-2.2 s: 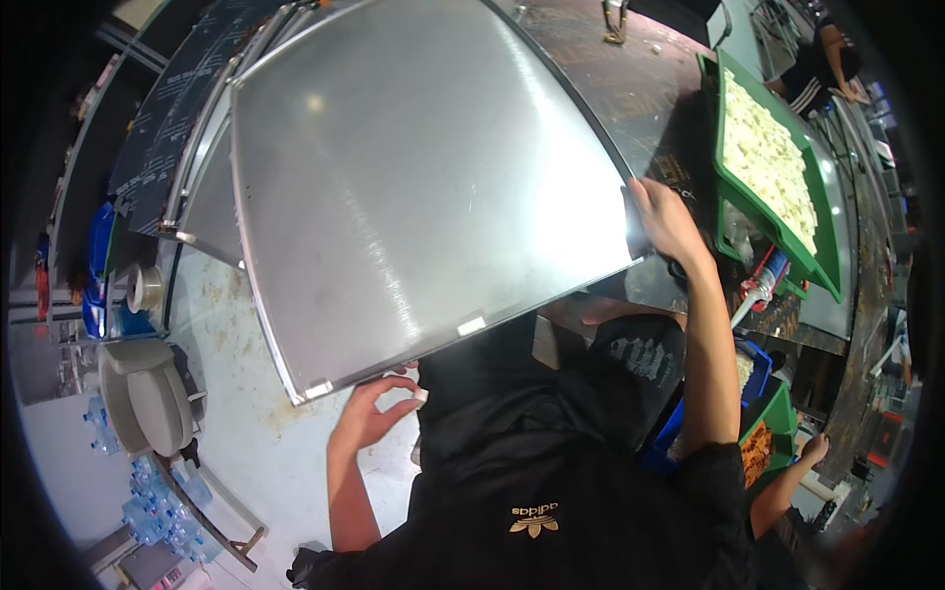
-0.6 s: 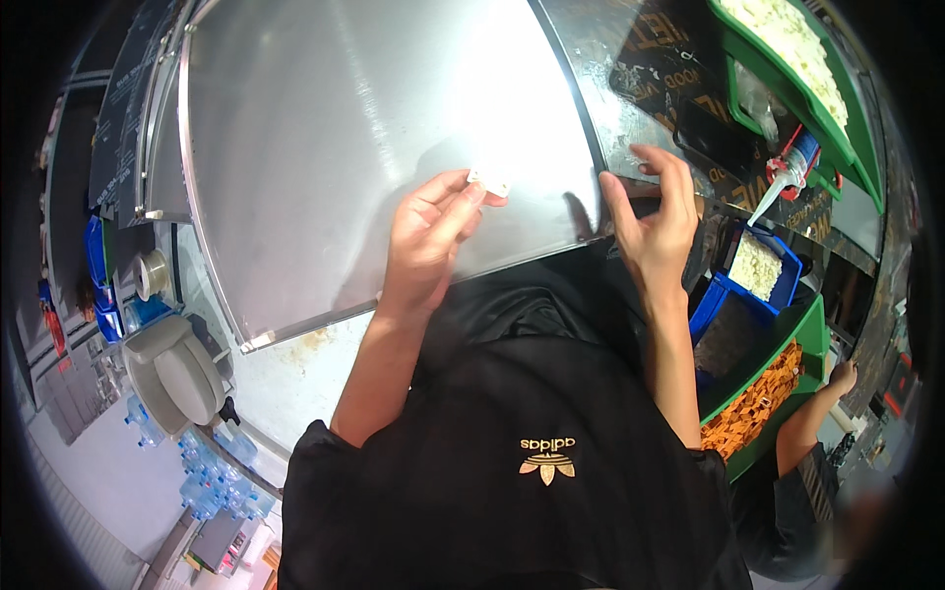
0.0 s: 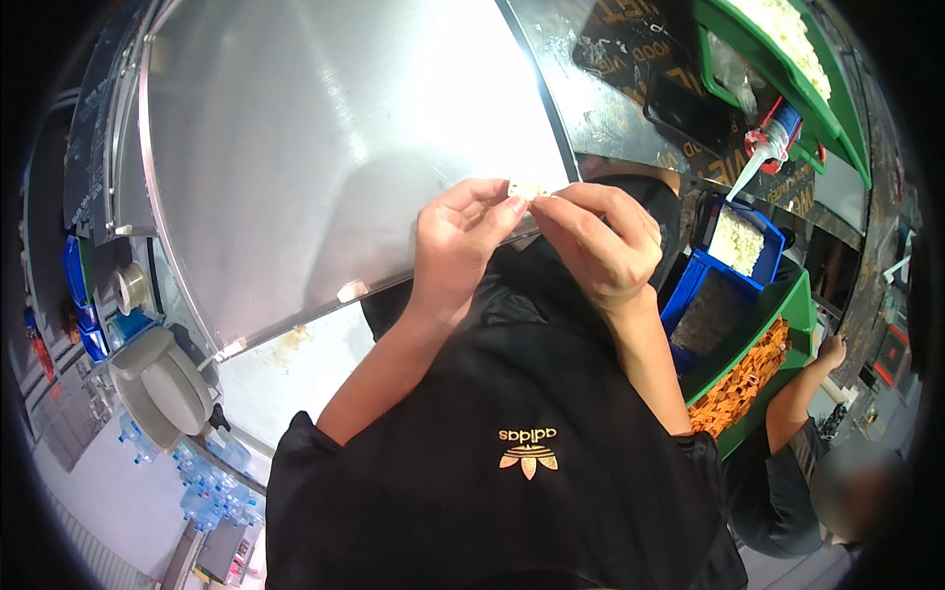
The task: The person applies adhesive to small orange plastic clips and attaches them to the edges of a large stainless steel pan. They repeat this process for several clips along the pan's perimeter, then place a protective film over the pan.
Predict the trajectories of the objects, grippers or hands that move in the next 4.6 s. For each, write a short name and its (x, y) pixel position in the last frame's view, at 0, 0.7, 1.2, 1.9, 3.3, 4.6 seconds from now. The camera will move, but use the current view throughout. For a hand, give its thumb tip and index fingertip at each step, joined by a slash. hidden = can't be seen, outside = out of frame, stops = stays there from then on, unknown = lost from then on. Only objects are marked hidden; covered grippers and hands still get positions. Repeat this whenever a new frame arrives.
large stainless steel pan: (340, 155) (340, 155) (340, 155) (340, 155) (340, 155) (366, 192)
small white plastic clip: (527, 192) (545, 215) (562, 228) (555, 221) (552, 215) (566, 226)
left hand: (516, 201)/(521, 185) (557, 295)/(556, 299) (559, 271)/(553, 274) (561, 275)/(558, 287) (558, 278)/(560, 288) (559, 277)/(558, 295)
right hand: (545, 217)/(546, 199) (569, 223)/(561, 208) (585, 236)/(575, 217) (577, 225)/(570, 211) (572, 228)/(562, 208) (560, 222)/(557, 222)

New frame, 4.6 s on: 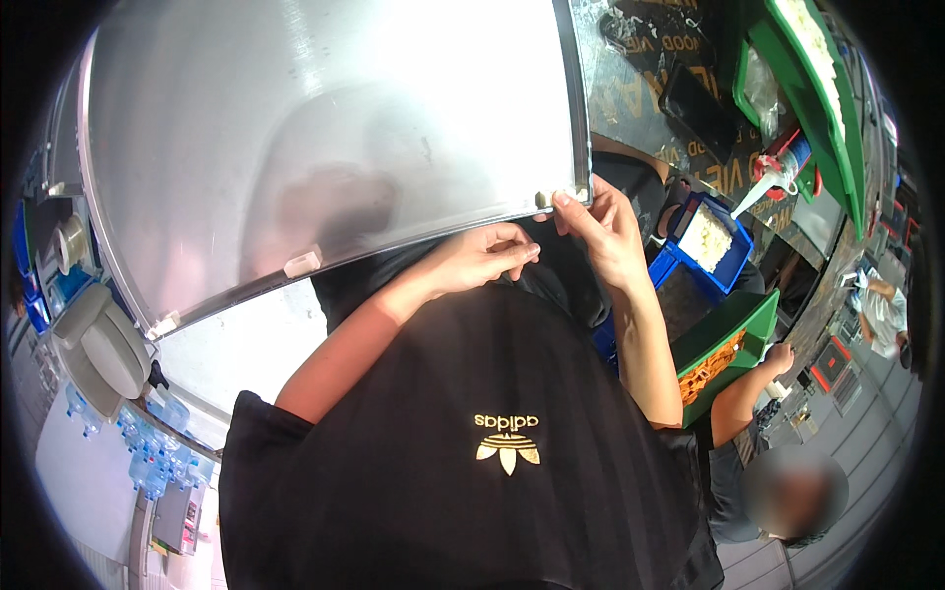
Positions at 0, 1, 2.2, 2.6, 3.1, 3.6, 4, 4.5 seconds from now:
large stainless steel pan: (328, 133) (258, 28) (237, 85) (238, 46) outside outside outside (172, 10)
left hand: (537, 251)/(531, 267) (536, 232)/(529, 247) (138, 270)/(158, 251) (138, 264)/(158, 250) (129, 257)/(159, 244) (150, 290)/(183, 268) (159, 286)/(185, 266) (194, 260)/(223, 222)
right hand: (553, 194)/(546, 192) (549, 172)/(540, 182) (579, 159)/(576, 190) (578, 161)/(567, 181) (632, 138)/(616, 123) (694, 132)/(687, 107) outside outside

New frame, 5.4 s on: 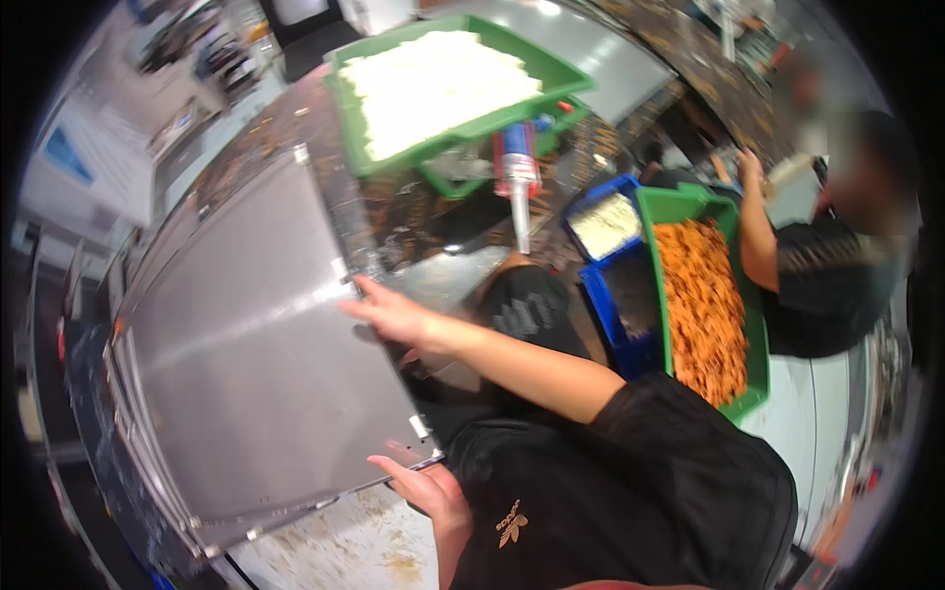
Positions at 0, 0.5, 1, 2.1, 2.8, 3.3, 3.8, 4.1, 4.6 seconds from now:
large stainless steel pan: (251, 361) (284, 356) stops
small orange plastic clip: hidden hidden hidden (515, 326) (504, 278) (512, 267) stops
left hand: (363, 464)/(375, 434) (475, 466)/(465, 440) (496, 426)/(489, 431) (521, 336)/(511, 320) (507, 291)/(496, 278) (520, 278)/(501, 260) (528, 279)/(507, 263) stops
right hand: (337, 304)/(356, 281) (649, 260)/(647, 256) (668, 245)/(672, 236) (576, 192)/(573, 175) (545, 105)/(541, 100) stops

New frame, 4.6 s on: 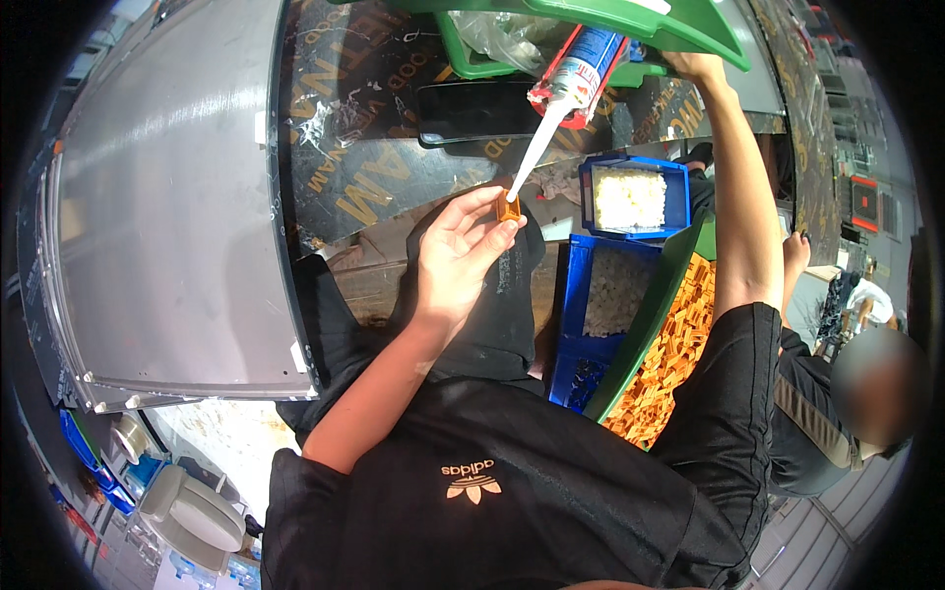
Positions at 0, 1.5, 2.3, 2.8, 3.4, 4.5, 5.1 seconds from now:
small orange plastic clip: (508, 208) (506, 265) (527, 208) (523, 213) (518, 209) (520, 199) (490, 211)
left hand: (513, 226)/(499, 191) (501, 296)/(486, 260) (453, 252)/(457, 258) (448, 249)/(452, 256) (444, 248)/(447, 256) stops
right hand: (649, 44)/(648, 30) (509, 290)/(508, 238) (527, 223)/(528, 203) (526, 221)/(520, 217) (519, 219)/(514, 209) (517, 207)/(515, 197) (484, 230)/(496, 203)

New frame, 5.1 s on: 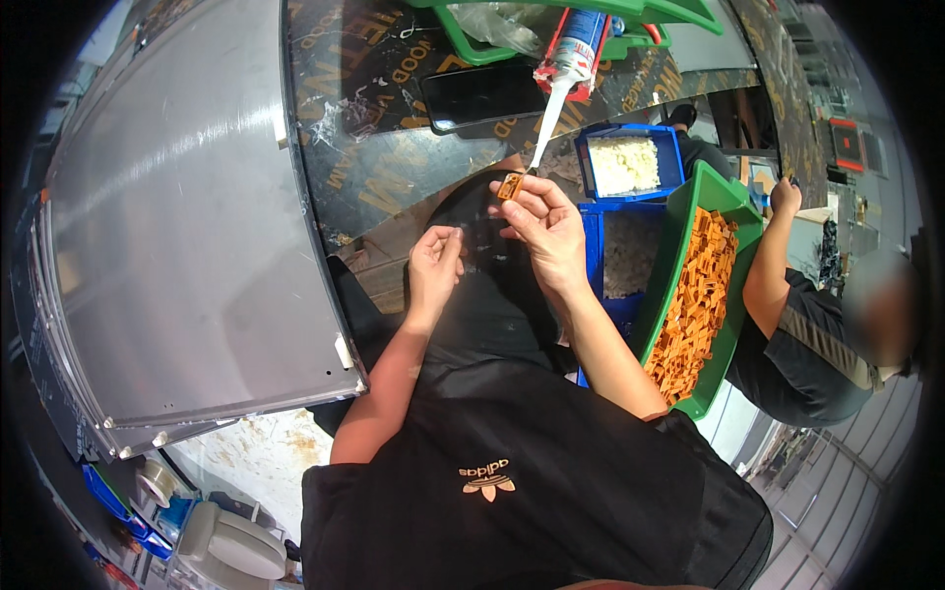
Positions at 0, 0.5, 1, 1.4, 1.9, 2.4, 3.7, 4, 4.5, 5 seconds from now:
small orange plastic clip: (509, 186) (519, 178) (530, 175) (534, 195) (528, 175) (528, 161) (524, 178) (527, 176) (528, 185) (540, 228)
right hand: (507, 203)/(512, 179) (523, 193)/(515, 168) (541, 183)/(520, 165) (546, 205)/(523, 180) (535, 182)/(521, 166) (536, 172)/(520, 155) (534, 186)/(514, 169) (537, 183)/(517, 166) (540, 192)/(518, 174) (533, 266)/(529, 180)

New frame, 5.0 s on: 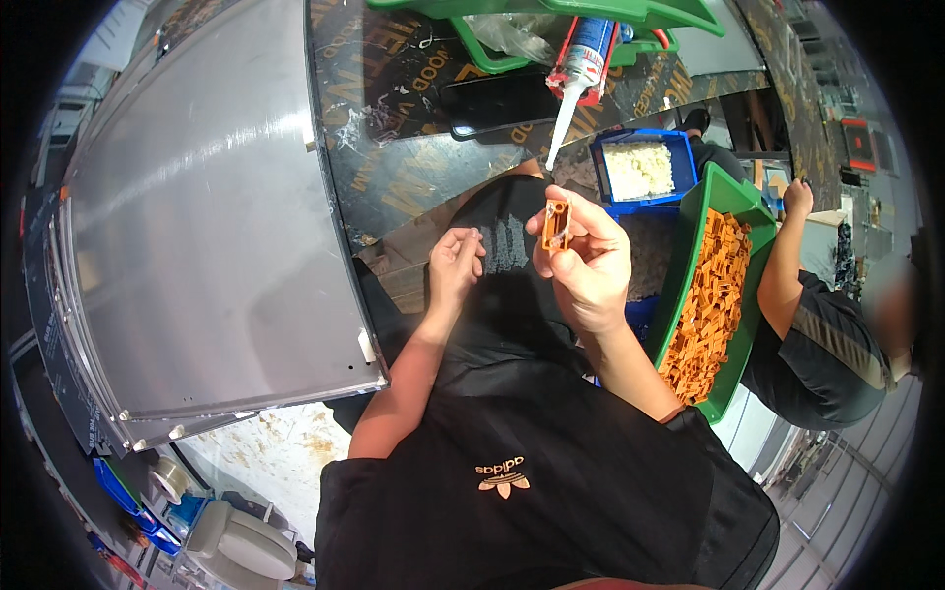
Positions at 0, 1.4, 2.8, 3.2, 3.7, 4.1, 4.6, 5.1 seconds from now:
small orange plastic clip: (555, 226) (495, 232) (373, 341) (353, 350) (352, 370) (357, 373) (322, 342) (325, 372)
left hand: (474, 230)/(480, 239) (487, 229)/(491, 238) (468, 416)/(459, 394) (341, 400)/(321, 396) (353, 385)/(338, 373) (356, 383)/(344, 374) (327, 354)/(315, 341) (349, 375)/(313, 354)
right hand: (549, 261)/(544, 182) (507, 242)/(537, 188) (393, 345)/(362, 302) (381, 345)/(334, 311) (379, 358)/(317, 330) (385, 365)/(321, 334) (357, 368)/(297, 346) (357, 375)/(294, 317)

